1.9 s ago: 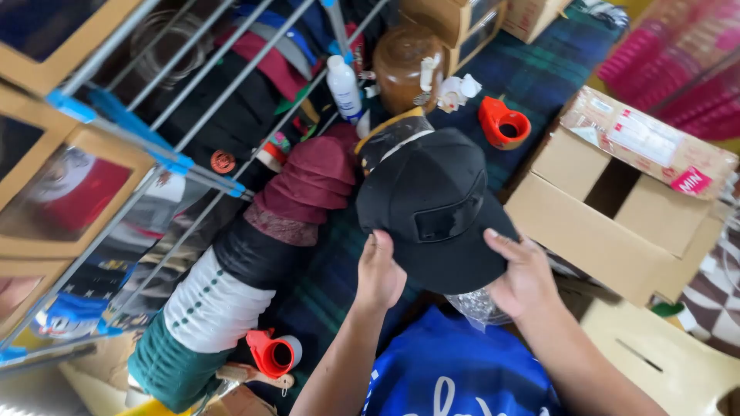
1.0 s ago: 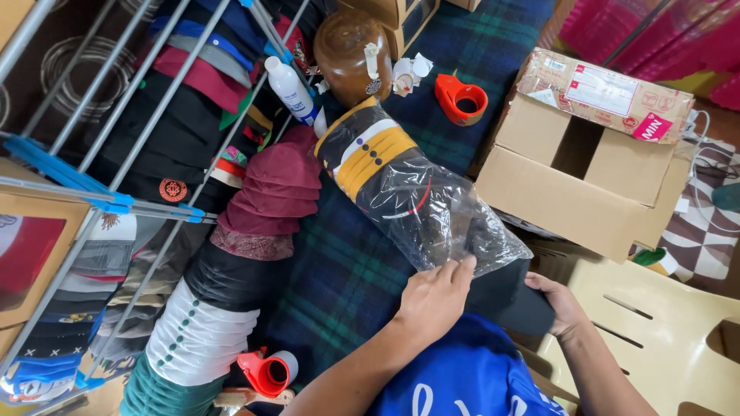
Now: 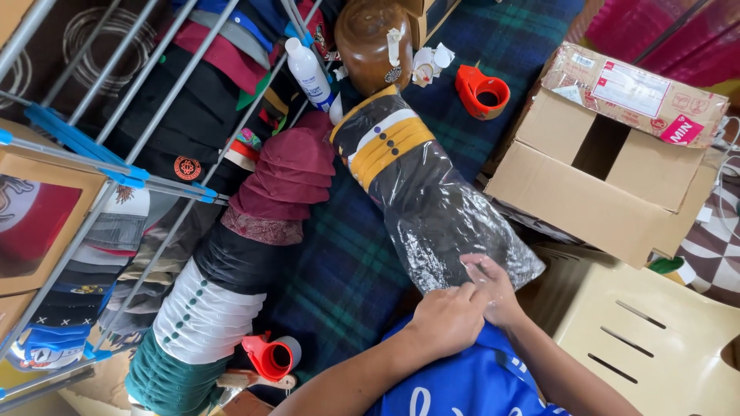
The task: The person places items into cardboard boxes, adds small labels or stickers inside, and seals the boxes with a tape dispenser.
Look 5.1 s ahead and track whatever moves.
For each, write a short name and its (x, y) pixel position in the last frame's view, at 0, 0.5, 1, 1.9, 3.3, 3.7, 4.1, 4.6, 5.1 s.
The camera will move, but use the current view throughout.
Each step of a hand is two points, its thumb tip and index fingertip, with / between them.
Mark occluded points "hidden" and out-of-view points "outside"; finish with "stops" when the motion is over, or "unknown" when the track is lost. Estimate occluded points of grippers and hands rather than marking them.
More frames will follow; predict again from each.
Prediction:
black baseball cap: (451, 225) (429, 205) (432, 210) hidden hidden hidden hidden hidden hidden
clear plastic bag of stacked caps: (425, 194) (417, 188) (420, 192) (413, 176) (414, 178) (406, 168) (405, 170) (408, 161) (408, 161)
left hand: (477, 307)/(476, 303) (481, 329)/(479, 321) (469, 290)/(461, 271) (425, 188)/(379, 191) (405, 222)/(371, 186) (394, 194)/(372, 164) (388, 199)/(363, 181) (402, 178)/(371, 150) (555, 155)/(524, 120)
right hand: (468, 264)/(460, 261) (413, 222)/(443, 215) (447, 275)/(450, 252) (431, 186)/(450, 150) (419, 223)/(461, 178) (408, 208)/(454, 164) (408, 208)/(450, 170) (494, 211)/(513, 186) (658, 171)/(725, 169)

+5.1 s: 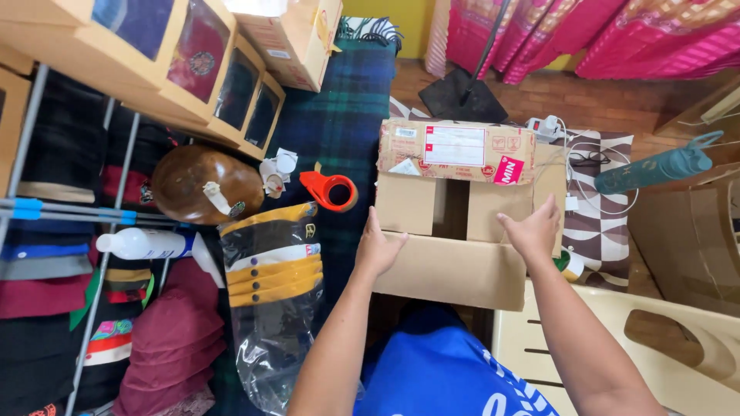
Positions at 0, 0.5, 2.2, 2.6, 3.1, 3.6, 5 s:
clear plastic bag of stacked caps: (275, 306) (275, 306) (275, 306) (275, 306) (275, 306) (275, 306) (233, 285)
cardboard box with pink MIN label: (457, 210) (476, 199) (309, 246) outside outside outside outside
left hand: (406, 238)/(371, 208) (399, 228)/(386, 194) outside outside outside outside outside
right hand: (497, 218)/(548, 197) (523, 226)/(537, 219) (415, 199)/(419, 192) outside (294, 389)/(287, 367) (344, 357)/(338, 368) (106, 263)/(123, 260)

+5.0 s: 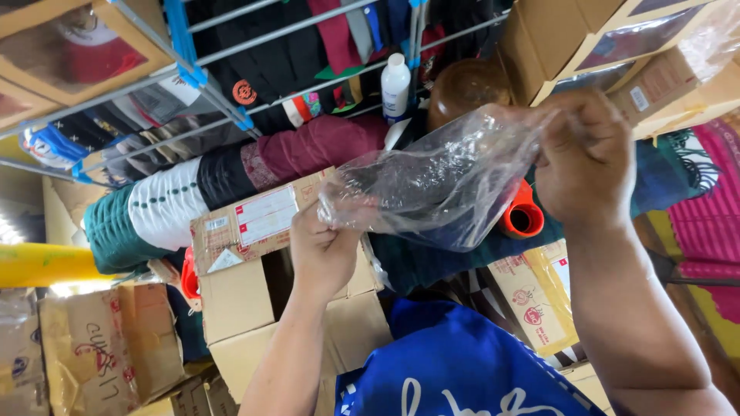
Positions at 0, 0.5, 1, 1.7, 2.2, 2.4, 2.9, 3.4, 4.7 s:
clear plastic bag of stacked caps: (434, 185) (444, 177) (453, 194) (450, 192) (444, 207) (447, 207) (442, 219) (419, 230) (431, 238)
left hand: (368, 209)/(375, 202) (375, 185)/(375, 182) (385, 194)/(385, 197) (389, 195)/(369, 199) (409, 217)/(404, 161) (399, 193)/(392, 199) (437, 218)/(419, 126) (428, 259)/(413, 228) (463, 231)/(462, 224)
right hand: (550, 115)/(536, 120) (549, 157)/(567, 84) (502, 215)/(534, 204) (527, 211)/(527, 81) (510, 132)/(500, 153) (508, 129)/(521, 97) (460, 177)/(451, 193) (433, 236)/(436, 219) (497, 211)/(473, 217)

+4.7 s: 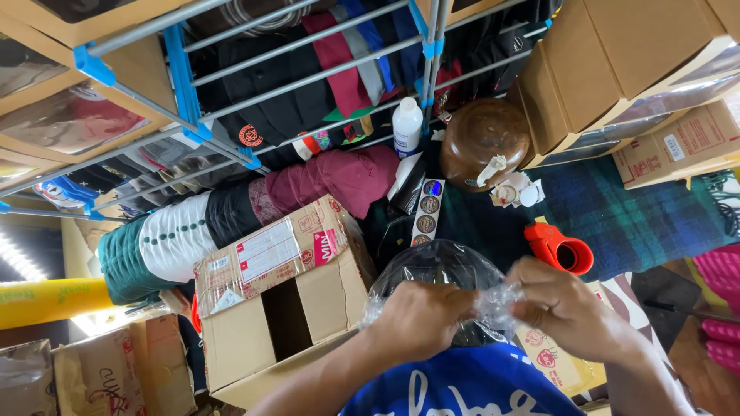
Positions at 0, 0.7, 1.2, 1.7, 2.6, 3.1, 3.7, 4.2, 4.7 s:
left hand: (472, 312)/(471, 304) (403, 346)/(375, 319) (409, 326)/(369, 309) (411, 340)/(432, 334) (437, 330)/(435, 290) (445, 321)/(405, 310) (439, 334)/(432, 328) (449, 327)/(427, 325) (436, 329)/(419, 339)
right hand: (509, 307)/(482, 303) (436, 332)/(432, 315) (417, 334)/(420, 316) (430, 321)/(435, 296) (459, 319)/(432, 301) (441, 326)/(444, 322) (446, 306)/(442, 309) (452, 299)/(446, 296) (453, 298)/(451, 300)

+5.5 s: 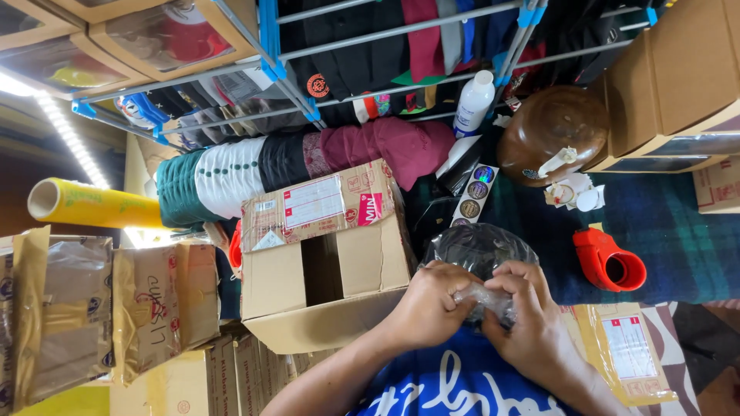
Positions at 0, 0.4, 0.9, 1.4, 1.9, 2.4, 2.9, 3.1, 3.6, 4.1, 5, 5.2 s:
clear plastic bag of stacked caps: (480, 272) (478, 276) (488, 272) (495, 263) (497, 267) (509, 267) (507, 267) (507, 267) (498, 250) (527, 232) (511, 241) (508, 241)
cardboard box with pink MIN label: (324, 260) (324, 260) (324, 260) (324, 260) (324, 260) (324, 260) (324, 260) (324, 260) (324, 260) (324, 260) (338, 279) (333, 266)
left hand: (470, 298)/(481, 294) (482, 329)/(467, 325) (478, 292)/(474, 300) (489, 260)/(457, 286) (491, 249)/(468, 264) (476, 245)/(448, 267) (494, 303)/(470, 282) (482, 282)/(485, 271) (511, 299)/(495, 252) (533, 240)/(520, 219) (299, 237)/(295, 247) (309, 190)/(279, 183)
right hand: (489, 310)/(492, 283) (494, 325)/(487, 311) (493, 316)/(481, 306) (484, 288)/(512, 293) (515, 311)/(543, 337) (512, 316)/(506, 333) (513, 288)/(508, 285) (511, 282)/(504, 281) (512, 266)/(499, 246) (586, 268)/(575, 275) (534, 242)/(532, 227) (534, 241)/(537, 225)

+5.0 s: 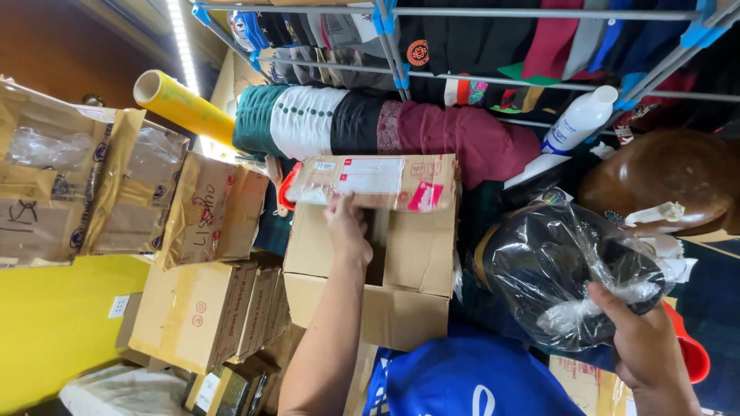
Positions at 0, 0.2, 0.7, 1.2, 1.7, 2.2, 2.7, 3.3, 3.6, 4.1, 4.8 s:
clear plastic bag of stacked caps: (567, 275) (563, 274) (558, 275) (576, 277) (601, 304) (577, 309) (555, 314) (534, 318) (511, 275) (417, 234) (405, 234)
cardboard box with pink MIN label: (370, 248) (369, 233) (363, 221) (364, 226) (371, 248) (378, 248) (408, 260) (432, 244) (411, 239) (399, 233) (398, 230)
left hand: (350, 194)/(342, 203) (375, 153)/(350, 136) (426, 179)/(413, 150) (426, 243)/(447, 216) (467, 284)/(463, 248) (454, 297)/(441, 268) (472, 271)/(452, 242) (398, 233)/(394, 170) (341, 211)/(372, 167) (323, 170)/(346, 128) (319, 166)/(344, 122)
right hand: (593, 286)/(596, 269) (593, 284)/(602, 269) (597, 282)/(616, 295) (594, 271)/(655, 303) (648, 349)/(656, 333) unknown

